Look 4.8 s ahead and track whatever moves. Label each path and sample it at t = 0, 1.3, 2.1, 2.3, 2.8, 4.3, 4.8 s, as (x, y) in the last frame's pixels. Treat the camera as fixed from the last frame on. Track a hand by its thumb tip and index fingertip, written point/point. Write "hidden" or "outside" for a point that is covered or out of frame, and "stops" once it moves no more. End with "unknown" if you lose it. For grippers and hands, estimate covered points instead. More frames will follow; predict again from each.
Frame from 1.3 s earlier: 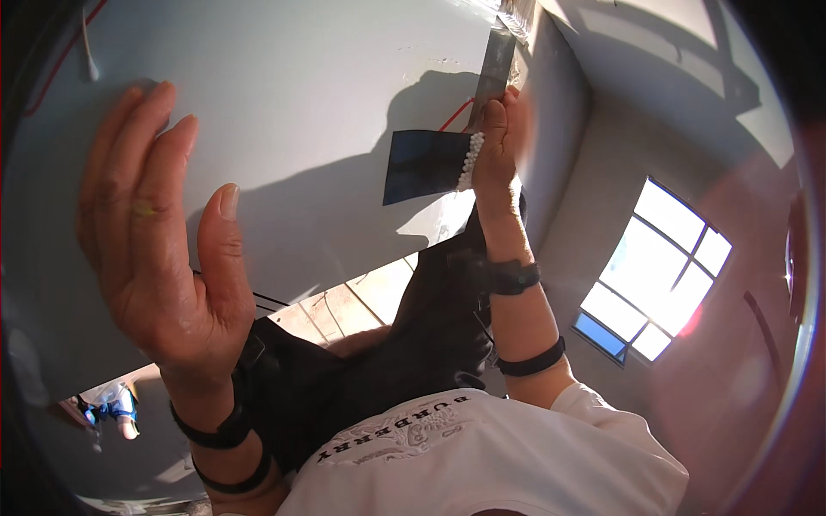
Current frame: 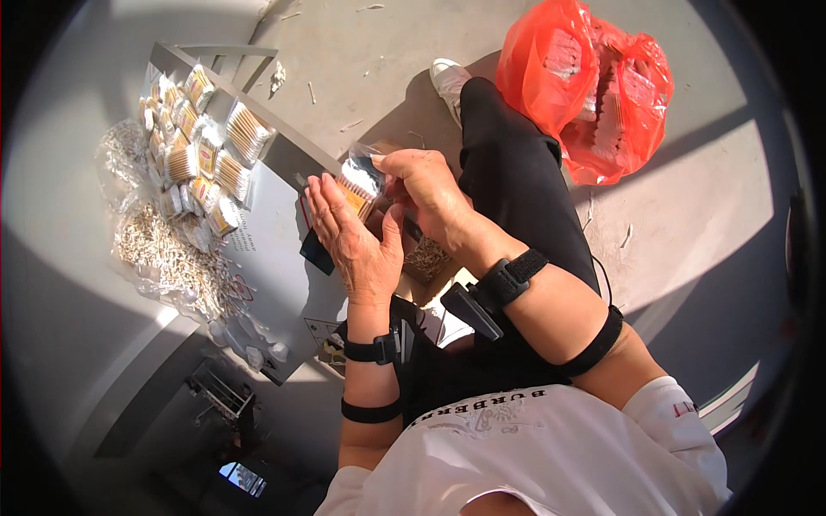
clear plastic packet of cotton swabs: (357, 191) (354, 195) (353, 196) (352, 195) (355, 196) (345, 216) (355, 206)
left hand: (400, 202)/(326, 172) (393, 210)/(321, 185) (388, 210)/(320, 183) (391, 209)/(320, 184) (396, 212)/(318, 187) (397, 224)/(309, 203) (393, 206)/(314, 197)
right hand: (375, 155)/(379, 171) (350, 176)/(354, 186) (360, 186)/(365, 191) (356, 185)/(363, 191) (355, 179)/(359, 189) (361, 226)/(354, 214) (335, 232)/(357, 213)

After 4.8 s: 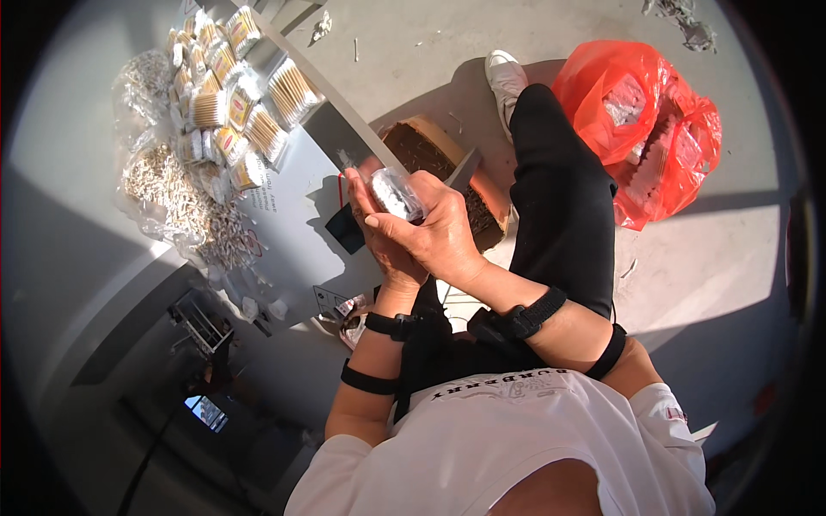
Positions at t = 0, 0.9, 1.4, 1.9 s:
clear plastic packet of cotton swabs: (394, 199) (401, 186) (414, 175) (394, 181)
left hand: (431, 205)/(353, 179) (444, 211)/(366, 172) (442, 203)/(383, 163) (332, 214)/(315, 176)
right hand: (370, 223)/(395, 206) (424, 191)/(422, 201) (405, 180)/(409, 185) (395, 138)/(391, 140)

